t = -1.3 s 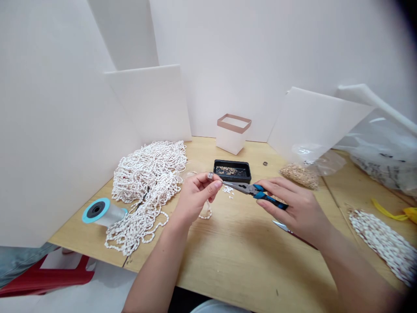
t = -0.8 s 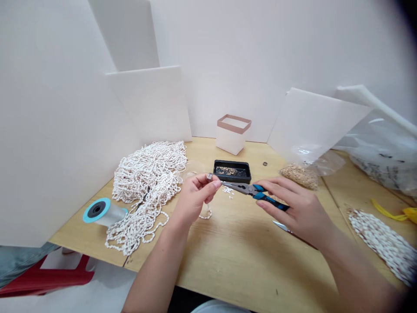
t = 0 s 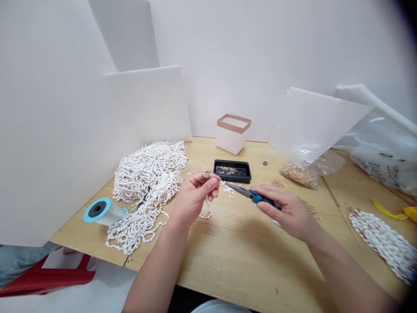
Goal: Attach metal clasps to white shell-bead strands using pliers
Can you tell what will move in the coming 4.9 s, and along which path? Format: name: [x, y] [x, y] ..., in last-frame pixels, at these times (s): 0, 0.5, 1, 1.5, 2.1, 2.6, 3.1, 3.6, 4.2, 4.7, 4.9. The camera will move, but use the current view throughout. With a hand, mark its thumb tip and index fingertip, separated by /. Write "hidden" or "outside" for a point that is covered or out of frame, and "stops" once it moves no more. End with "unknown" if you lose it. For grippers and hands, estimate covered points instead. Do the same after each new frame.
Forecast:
blue-handled pliers: [255, 197] [249, 200] [246, 201] [246, 203] [244, 200] [250, 195] [253, 196] stops
right hand: [256, 203]/[247, 192] [250, 206]/[241, 202] [250, 206]/[240, 207] [250, 208]/[238, 210] [247, 207]/[238, 203] [254, 205]/[250, 191] [258, 206]/[256, 190] [260, 207]/[259, 191] [264, 207]/[264, 190] [264, 210]/[263, 192] [264, 211]/[263, 191]

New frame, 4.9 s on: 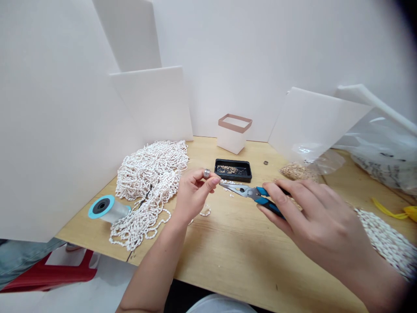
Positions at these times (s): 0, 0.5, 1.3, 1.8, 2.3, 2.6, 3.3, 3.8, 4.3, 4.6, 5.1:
blue-handled pliers: [256, 194] [253, 194] [247, 197] stops
left hand: [221, 176]/[219, 184] [214, 174]/[214, 178] [212, 178]/[208, 170] [214, 180]/[210, 173] [215, 182]/[212, 174] [215, 181]/[212, 174] [215, 183]/[212, 177] [213, 185]/[211, 184] [212, 182]/[207, 185] [212, 182]/[209, 183] [215, 183]/[209, 180]
right hand: [264, 207]/[263, 188] [262, 207]/[257, 189] [251, 199]/[244, 209] [250, 198]/[244, 211] [252, 197]/[247, 214] [253, 198]/[246, 214] [254, 199]/[247, 214] [255, 197]/[249, 214] [252, 198]/[246, 208] [252, 196]/[247, 211] [253, 197]/[247, 211]

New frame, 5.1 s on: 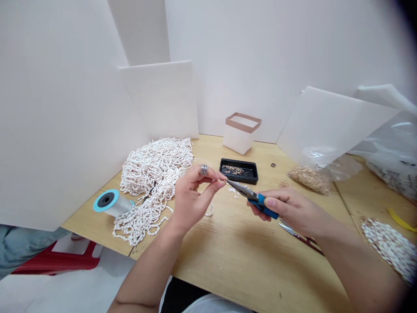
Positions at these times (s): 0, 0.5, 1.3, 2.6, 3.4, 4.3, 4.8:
blue-handled pliers: [257, 199] [257, 199] [238, 219] [246, 220] stops
white shell-bead strand: [210, 211] [211, 211] [209, 208] [223, 196] hidden hidden hidden
left hand: [223, 184]/[218, 180] [225, 181]/[217, 178] [221, 172]/[211, 170] [246, 160]/[237, 150] [242, 167]/[245, 162] [242, 169]/[242, 165] [242, 167]/[240, 163]
right hand: [263, 201]/[255, 215] [263, 200]/[255, 214] [241, 226]/[239, 210] [250, 161]/[247, 166] [247, 166]/[246, 169] [249, 166]/[248, 172] [250, 169]/[250, 173]

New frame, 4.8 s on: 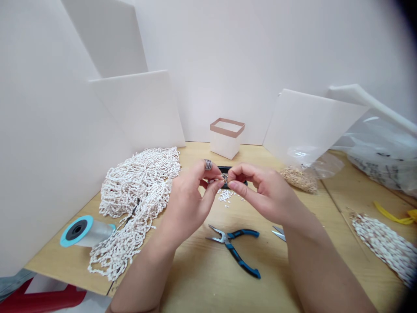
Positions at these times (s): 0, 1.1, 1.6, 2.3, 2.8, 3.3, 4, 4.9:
left hand: [222, 182]/[219, 179] [221, 184]/[220, 183] [222, 188]/[222, 187] [226, 186]/[225, 185] [230, 183]/[225, 178] [233, 180]/[218, 170] [230, 177]/[218, 167] [228, 180]/[216, 169]
right hand: [230, 183]/[231, 188] [230, 186]/[231, 191] [231, 186]/[233, 192] [236, 186]/[235, 190] [238, 187]/[239, 191] [237, 185]/[236, 190] [237, 178]/[239, 182] [233, 174]/[234, 177]

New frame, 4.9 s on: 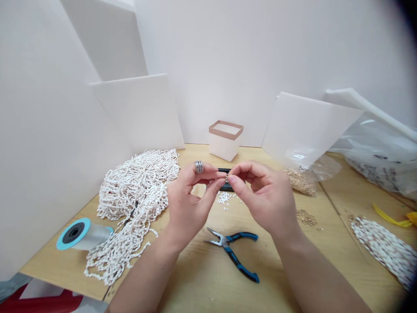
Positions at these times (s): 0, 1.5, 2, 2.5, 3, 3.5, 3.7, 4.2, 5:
white shell-bead strand: hidden hidden [202, 219] [202, 223] [208, 221] stops
left hand: [225, 182]/[213, 172] [222, 176]/[211, 170] [224, 178]/[211, 169] [228, 183]/[214, 172] [229, 184]/[222, 173] [226, 180]/[219, 171] stops
right hand: [230, 177]/[231, 180] [219, 214]/[218, 219] [215, 217]/[210, 215] [234, 182]/[231, 180] [233, 183]/[232, 184] [232, 183]/[229, 186] stops

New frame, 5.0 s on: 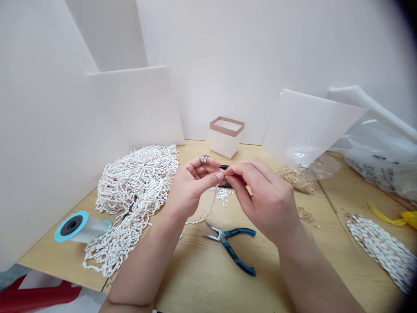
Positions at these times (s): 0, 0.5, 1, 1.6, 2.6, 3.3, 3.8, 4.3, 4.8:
white shell-bead strand: [209, 214] [208, 214] [210, 213] [210, 213] [206, 212] [212, 214] [214, 216] [185, 251] [158, 296]
small gold metal clasp: hidden [226, 178] [227, 178] [227, 178] [228, 175] [228, 176] [225, 169] [171, 183] [154, 237]
left hand: [228, 175]/[217, 168] [226, 174]/[216, 168] [229, 175]/[222, 169] [228, 174]/[218, 165] [225, 173]/[212, 160] [230, 174]/[213, 165] [227, 171]/[211, 161] [173, 188]/[154, 176] [152, 243]/[137, 226]
right hand: [233, 175]/[227, 179] [236, 175]/[229, 178] [234, 175]/[230, 177] [236, 175]/[232, 175] [235, 174]/[233, 174] [236, 174]/[233, 177] [230, 172]/[230, 169] [227, 224]/[225, 228] [197, 220]/[200, 214]

